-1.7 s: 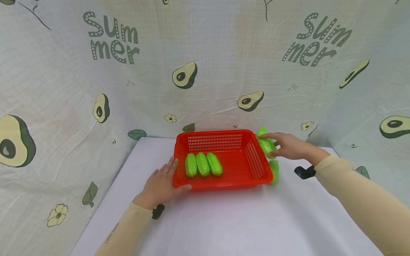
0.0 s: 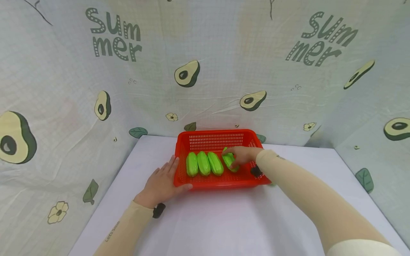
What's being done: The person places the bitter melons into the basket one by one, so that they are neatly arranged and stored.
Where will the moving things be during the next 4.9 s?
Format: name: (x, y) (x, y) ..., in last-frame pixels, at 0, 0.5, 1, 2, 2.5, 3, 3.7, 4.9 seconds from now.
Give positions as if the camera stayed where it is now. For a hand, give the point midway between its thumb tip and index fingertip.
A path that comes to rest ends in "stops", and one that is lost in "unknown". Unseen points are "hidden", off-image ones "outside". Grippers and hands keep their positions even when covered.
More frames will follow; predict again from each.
right hand: (227, 163) (224, 164) (224, 165) (238, 150) (278, 158) (278, 171) (275, 177) (279, 178)

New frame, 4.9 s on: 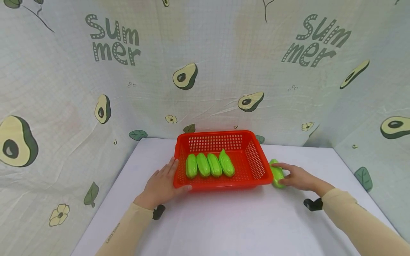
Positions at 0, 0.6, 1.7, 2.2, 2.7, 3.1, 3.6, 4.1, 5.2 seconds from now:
green bitter melon: (277, 174) (281, 171) (270, 137) (242, 145) (236, 156) (235, 161) stops
right hand: (278, 177) (283, 174) (271, 140) (242, 148) (235, 158) (234, 162) (234, 164) stops

